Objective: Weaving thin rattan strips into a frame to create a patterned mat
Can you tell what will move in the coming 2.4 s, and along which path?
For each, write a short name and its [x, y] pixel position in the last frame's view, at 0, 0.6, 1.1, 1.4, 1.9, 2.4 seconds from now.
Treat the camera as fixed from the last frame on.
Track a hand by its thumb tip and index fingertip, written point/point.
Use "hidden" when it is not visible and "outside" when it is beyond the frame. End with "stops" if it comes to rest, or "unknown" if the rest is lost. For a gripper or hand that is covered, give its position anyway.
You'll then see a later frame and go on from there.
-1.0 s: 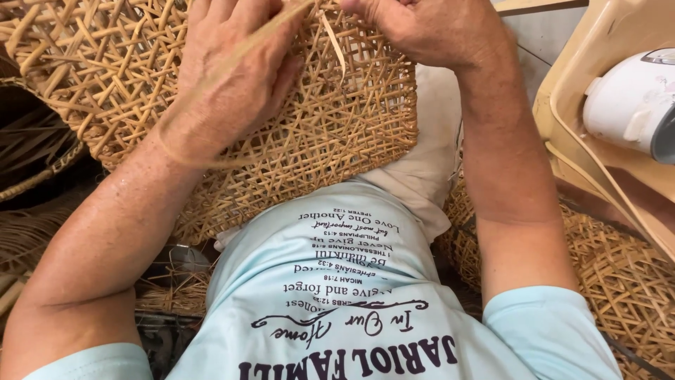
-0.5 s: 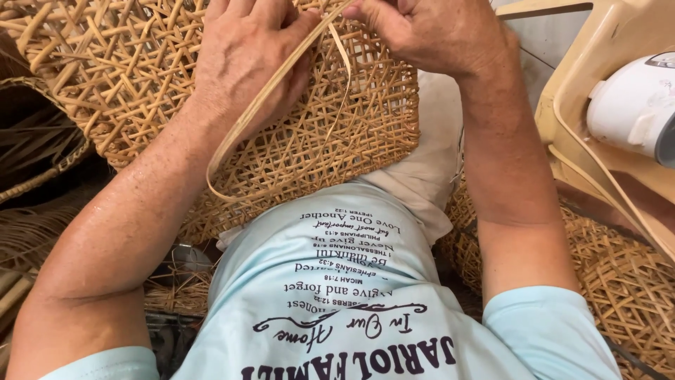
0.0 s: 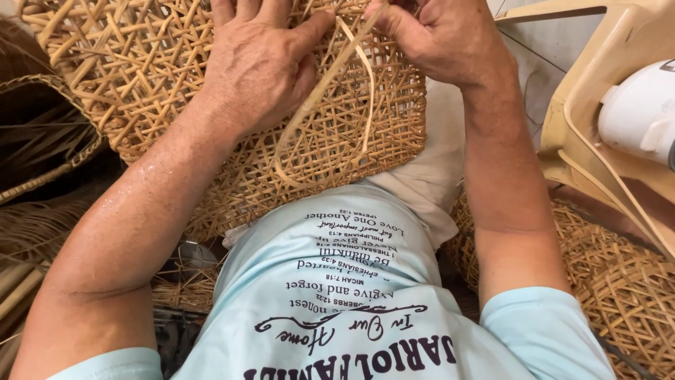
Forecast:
thin rattan strip: [281, 158] [450, 177] [477, 250] [474, 270] [374, 278] [370, 282]
left hand: [309, 52]/[331, 17] [312, 56]/[340, 21] [333, 38]/[352, 9] [344, 51]/[376, 2] [351, 1]/[352, 7] [350, 8]/outside
right hand: [378, 15]/[378, 23] [390, 10]/[395, 14] [430, 45]/[442, 32] [485, 10]/outside [387, 18]/[389, 26] [383, 39]/[382, 41]

